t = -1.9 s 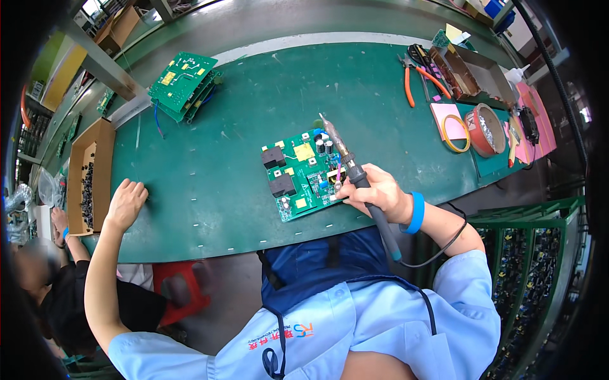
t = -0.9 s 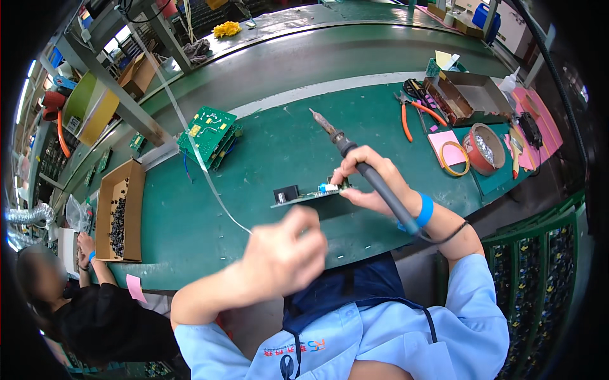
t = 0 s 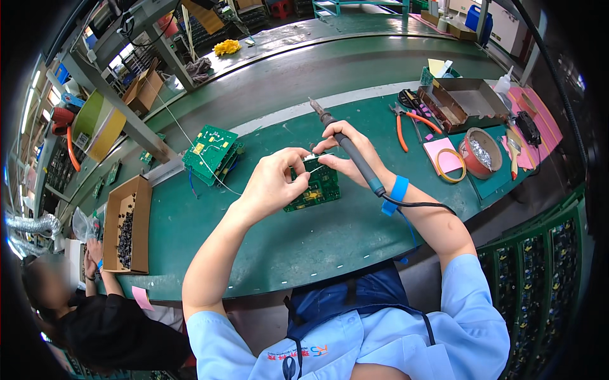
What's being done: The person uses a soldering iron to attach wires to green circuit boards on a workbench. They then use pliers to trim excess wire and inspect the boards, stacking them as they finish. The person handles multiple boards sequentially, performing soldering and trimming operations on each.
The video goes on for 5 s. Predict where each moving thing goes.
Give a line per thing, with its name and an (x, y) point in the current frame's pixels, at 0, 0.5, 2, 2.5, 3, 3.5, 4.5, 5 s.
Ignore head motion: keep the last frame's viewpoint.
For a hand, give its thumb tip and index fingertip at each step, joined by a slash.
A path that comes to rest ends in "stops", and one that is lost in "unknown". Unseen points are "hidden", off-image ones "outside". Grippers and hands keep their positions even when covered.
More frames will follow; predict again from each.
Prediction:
soldering iron: (344, 142) (387, 141) (473, 113) (456, 123) (446, 151) (378, 187) (377, 181) (376, 177)
solder wire: (205, 164) (205, 164) (211, 148) (213, 154) (210, 158) stops
left hand: (305, 179)/(295, 179) (300, 169)/(293, 172) (295, 167)/(281, 172) (297, 171)/(283, 175) (298, 169)/(283, 173) (299, 165)/(283, 170) (300, 166)/(285, 170) (300, 166)/(288, 170)
right hand: (322, 159)/(327, 137) (374, 154)/(378, 122) (466, 103)/(463, 105) (455, 123)/(454, 119) (445, 162)/(448, 150) (387, 199)/(372, 194) unknown

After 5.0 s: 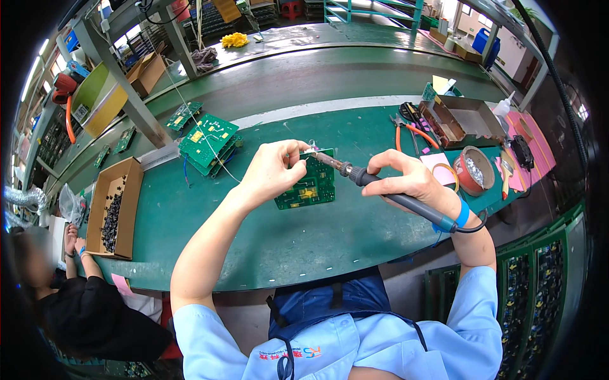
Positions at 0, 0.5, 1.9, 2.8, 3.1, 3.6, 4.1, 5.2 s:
soldering iron: (376, 182) (375, 149) (360, 206) (364, 196) (372, 155) (331, 171) (356, 169) (373, 193)
green circuit board: (305, 180) (306, 181) (314, 217) (316, 213) (332, 211) (353, 216) (347, 217) (347, 217)
solder wire: (211, 149) (210, 150) (211, 182) (221, 171) (223, 169) (249, 202) (222, 199) (244, 184)
left hand: (301, 165)/(288, 167) (301, 167)/(288, 170) (291, 242)/(289, 229) (292, 230)/(292, 223) (308, 220)/(302, 217) (330, 232)/(321, 240) (290, 218)/(295, 218) (298, 220)/(302, 216)
right hand: (386, 198)/(369, 192) (363, 162)/(361, 141) (348, 226)/(356, 216) (349, 216)/(359, 203) (354, 179)/(364, 156) (320, 186)/(317, 169) (345, 177)/(342, 160) (362, 188)/(363, 193)

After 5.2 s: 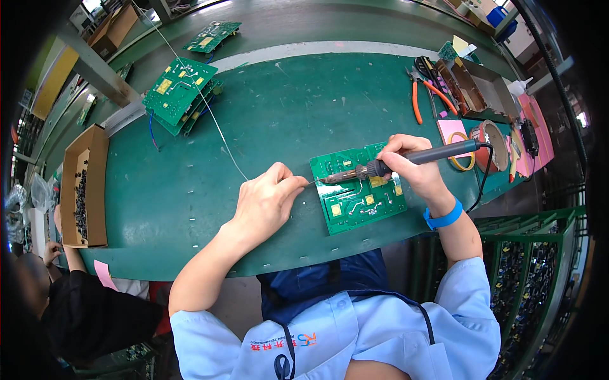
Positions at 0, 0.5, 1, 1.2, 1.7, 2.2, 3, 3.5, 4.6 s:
soldering iron: (395, 162) (406, 156) (417, 123) (405, 124) (403, 129) (419, 119) (429, 126) (433, 137) (393, 166)
solder wire: (226, 144) (208, 151) (166, 203) (166, 203) (166, 203) (157, 190) (146, 174) (123, 187) (216, 151)
green circuit board: (212, 37) (212, 37) (212, 37) (228, 26) (237, 25) (313, 20) (324, 74) stops
left hand: (297, 189)/(302, 184) (279, 203)/(282, 200) (228, 100)/(226, 85) (249, 43)/(244, 35) (243, 34)/(240, 36) (292, 24)/(292, 20) (173, 230)/(169, 216) (157, 226)/(153, 223) (298, 190)/(300, 187)
right hand: (383, 156)/(382, 161) (402, 144)/(397, 150) (410, 120)/(406, 112) (398, 128)/(401, 115) (394, 132)/(398, 118) (408, 118)/(413, 106) (418, 123)/(419, 110) (436, 131)/(429, 126) (381, 158)/(378, 161)

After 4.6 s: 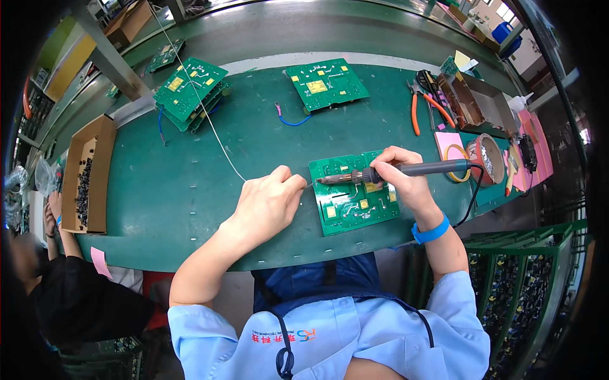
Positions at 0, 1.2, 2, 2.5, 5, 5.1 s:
soldering iron: (388, 172) (441, 155) (458, 186) (443, 200) (414, 191) (412, 193)
green circuit board: (354, 192) (358, 188) (350, 165) (340, 149) stops
solder wire: (222, 147) (235, 156) (256, 133) (246, 133) stops
left hand: (297, 191)/(298, 188) (327, 199)/(315, 202) (323, 176)/(345, 159) (332, 131)/(351, 119) stops
right hand: (376, 165)/(374, 167) (439, 159)/(442, 145) (458, 191)/(453, 187) (434, 215)/(444, 208) (399, 200)/(406, 194) (397, 200)/(405, 196)

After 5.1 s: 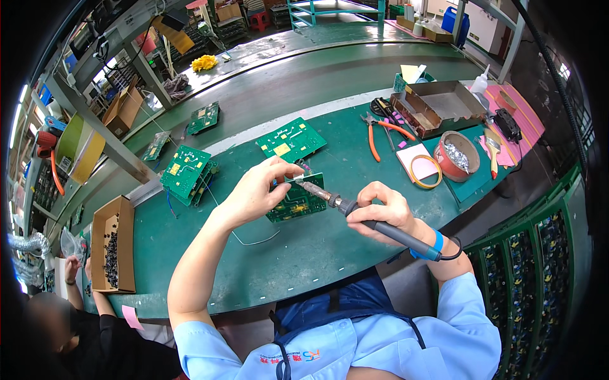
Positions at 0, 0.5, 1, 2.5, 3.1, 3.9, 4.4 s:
soldering iron: (362, 215) (365, 220) (401, 212) (427, 201) (469, 178) (390, 196) (355, 202)
green circuit board: (297, 199) (297, 199) (300, 202) (299, 206) (336, 227) stops
solder wire: (214, 199) (214, 199) (214, 199) (212, 195) (227, 221) (213, 217) (219, 216)
left hand: (287, 187)/(300, 174) (287, 187)/(300, 174) (289, 199)/(303, 187) (269, 207)/(272, 210) (292, 251)/(290, 241) (282, 235)/(285, 228) (286, 236)/(290, 232)
right hand: (352, 224)/(352, 218) (356, 230)/(357, 225) (392, 224)/(396, 218) (423, 210)/(426, 203) (466, 174)/(469, 162) (393, 186)/(389, 187) (345, 200)/(345, 201)

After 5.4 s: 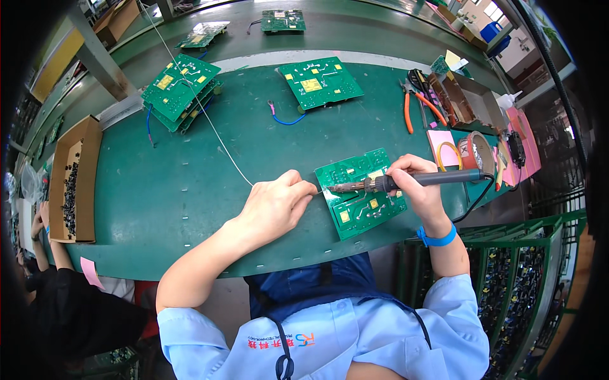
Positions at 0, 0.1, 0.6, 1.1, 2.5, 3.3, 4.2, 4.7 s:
soldering iron: (400, 181) (399, 181) (401, 185) (402, 186) (452, 191) (511, 143) (492, 119) (492, 119)
solder wire: (226, 152) (226, 153) (231, 153) (225, 150) (153, 185) (152, 175) stops
left hand: (306, 198)/(311, 194) (306, 198)/(311, 194) (307, 199)/(312, 196) (305, 197)/(310, 193) (228, 237)/(226, 228) (307, 201)/(296, 199) (346, 160)/(339, 155) (326, 42)/(320, 40)
right hand: (393, 172)/(389, 175) (391, 172)/(388, 176) (393, 176)/(390, 178) (393, 177)/(390, 180) (458, 181)/(453, 178) (519, 148)/(515, 145) (424, 116)/(429, 106) (392, 115)/(413, 92)

